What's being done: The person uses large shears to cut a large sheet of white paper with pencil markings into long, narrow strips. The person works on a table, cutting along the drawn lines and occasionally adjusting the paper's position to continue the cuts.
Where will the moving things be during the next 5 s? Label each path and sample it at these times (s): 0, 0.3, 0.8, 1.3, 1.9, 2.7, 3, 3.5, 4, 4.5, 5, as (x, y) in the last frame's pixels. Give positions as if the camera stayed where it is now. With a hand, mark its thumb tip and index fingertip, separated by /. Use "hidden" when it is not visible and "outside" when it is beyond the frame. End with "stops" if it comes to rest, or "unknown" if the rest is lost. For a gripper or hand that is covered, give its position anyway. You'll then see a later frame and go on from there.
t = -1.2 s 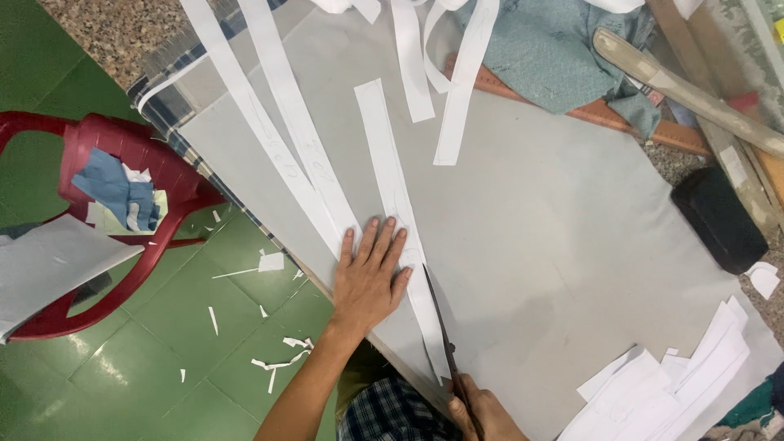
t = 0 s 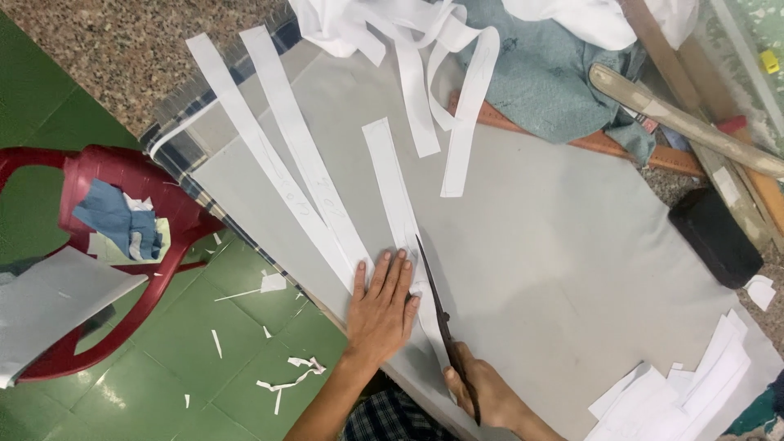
large dark shears: (445, 321) (441, 316) (439, 312) (430, 283) (427, 267) (417, 244) (419, 253) (417, 239) (413, 215) stops
long white paper strip: (408, 257) (410, 257) (409, 254) (409, 250) (408, 253) (400, 234) (401, 235) (400, 232) stops
left hand: (419, 297)/(410, 259) (402, 233)/(391, 193) (400, 223)/(392, 184) (398, 222)/(392, 182) (398, 223)/(389, 182) (380, 161)/(381, 124) (379, 161)/(381, 124) (378, 157)/(376, 118) stops
right hand: (443, 367)/(443, 368) (439, 362)/(449, 378) (436, 355)/(442, 370) (425, 328)/(439, 340) (424, 310)/(432, 321) (408, 285)/(421, 307) (410, 290)/(415, 303) (411, 277)/(422, 300) (400, 253)/(411, 267) (405, 247)/(412, 263) (412, 246)/(417, 262)

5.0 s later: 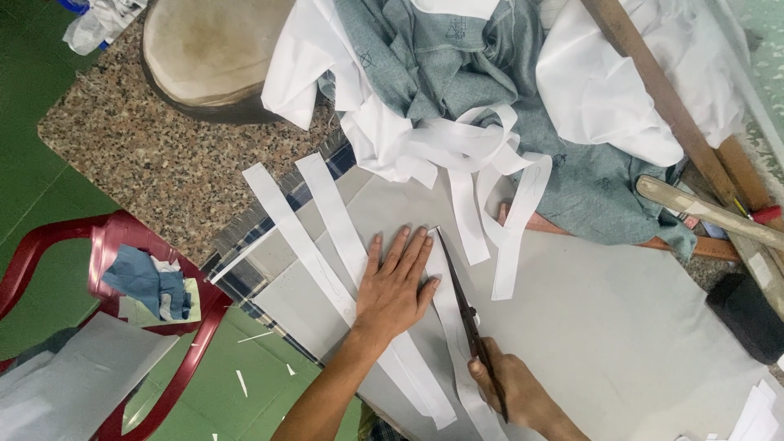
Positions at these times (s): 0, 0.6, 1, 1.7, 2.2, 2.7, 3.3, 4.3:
large dark shears: (469, 315) (470, 308) (549, 339) (767, 432) (559, 429) (628, 414) (592, 374) outside
long white paper strip: (454, 333) (454, 332) (464, 362) (519, 375) (391, 243) stops
thin white paper offcut: hidden hidden (476, 339) (476, 339) (476, 339) (478, 352) outside outside
left hand: (439, 278)/(430, 236) (441, 282)/(428, 236) (440, 292)/(454, 277) (423, 400)/(423, 389) (471, 322)/(494, 284) (491, 314)/(480, 273) outside outside
right hand: (472, 361)/(471, 365) (478, 355)/(485, 363) (527, 395)/(535, 373) (645, 411)/(678, 417) (509, 437)/(518, 435) outside/(595, 434) (582, 419)/(583, 397) outside

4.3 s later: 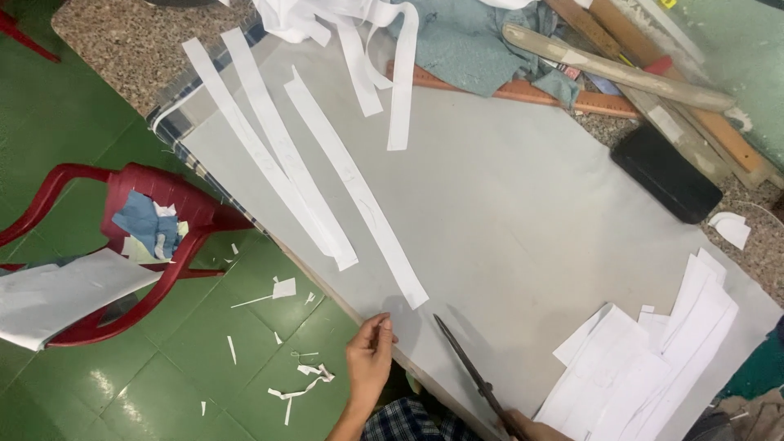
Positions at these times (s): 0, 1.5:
large dark shears: (485, 388) (441, 369)
long white paper strip: (356, 189) (365, 208)
left hand: (388, 326)/(390, 316) (407, 323)/(414, 332)
right hand: (509, 436)/(497, 420) (444, 414)/(445, 419)

